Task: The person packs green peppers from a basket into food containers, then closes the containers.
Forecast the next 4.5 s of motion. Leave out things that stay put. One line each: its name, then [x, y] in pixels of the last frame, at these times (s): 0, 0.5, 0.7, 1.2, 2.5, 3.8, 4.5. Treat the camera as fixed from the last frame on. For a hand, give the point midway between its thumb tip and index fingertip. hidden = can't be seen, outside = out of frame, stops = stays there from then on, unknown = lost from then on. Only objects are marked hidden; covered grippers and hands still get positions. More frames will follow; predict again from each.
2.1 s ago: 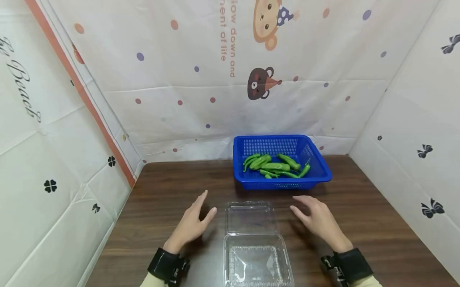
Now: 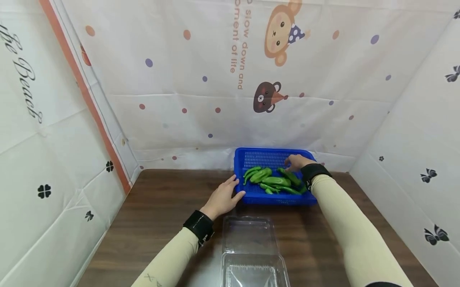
large green pepper: [290, 176] [290, 176] [289, 175] [287, 175] [284, 166] [266, 208] [257, 245]
left hand: [243, 187] [244, 188] [244, 188] [244, 188] [243, 188] [232, 229] [233, 269]
right hand: [287, 169] [287, 171] [289, 174] [290, 177] [284, 166] [267, 212] [256, 250]

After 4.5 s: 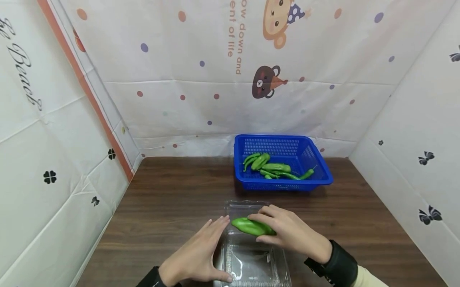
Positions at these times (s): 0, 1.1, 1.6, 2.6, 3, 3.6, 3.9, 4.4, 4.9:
large green pepper: [254, 228] [248, 250] [248, 258] [245, 262] [244, 266] stops
left hand: [233, 251] [232, 259] stops
right hand: [254, 233] [249, 255] [247, 264] [245, 269] [246, 269] [247, 270] [246, 272] [249, 272] [249, 272]

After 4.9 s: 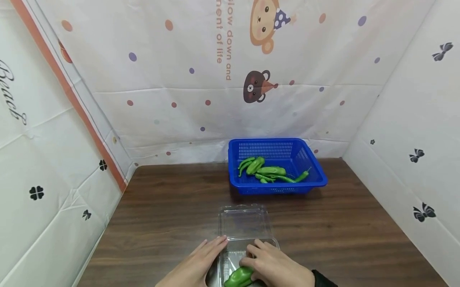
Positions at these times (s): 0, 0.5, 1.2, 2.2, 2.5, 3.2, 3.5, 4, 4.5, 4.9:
left hand: [229, 269] [230, 268] [230, 268] [230, 235] [230, 215] [231, 188] [230, 184] [233, 180] [236, 177] [236, 175]
right hand: [246, 280] [246, 278] [246, 278] [244, 246] [247, 214] [263, 163] [266, 163] [268, 164] [273, 167] [273, 168]

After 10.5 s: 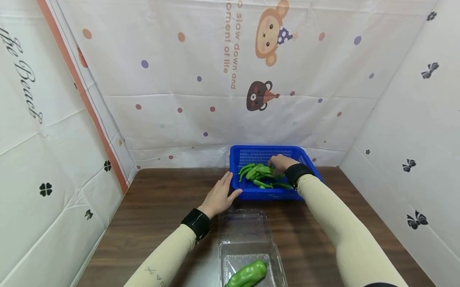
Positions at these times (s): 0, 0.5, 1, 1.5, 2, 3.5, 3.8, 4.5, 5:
right hand: [272, 172] [272, 171] [271, 173] [273, 174] [270, 174] [271, 176] [271, 177] [274, 178] [273, 181]

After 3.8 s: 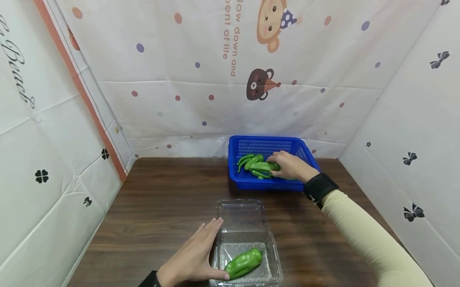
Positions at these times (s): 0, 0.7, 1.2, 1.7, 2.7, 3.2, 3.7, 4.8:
large green pepper: [265, 167] [267, 168] [266, 170] [266, 174] [262, 186] [257, 193] [255, 198] [247, 214]
right hand: [270, 169] [272, 170] [272, 173] [272, 177] [266, 189] [261, 196] [259, 201] [251, 217]

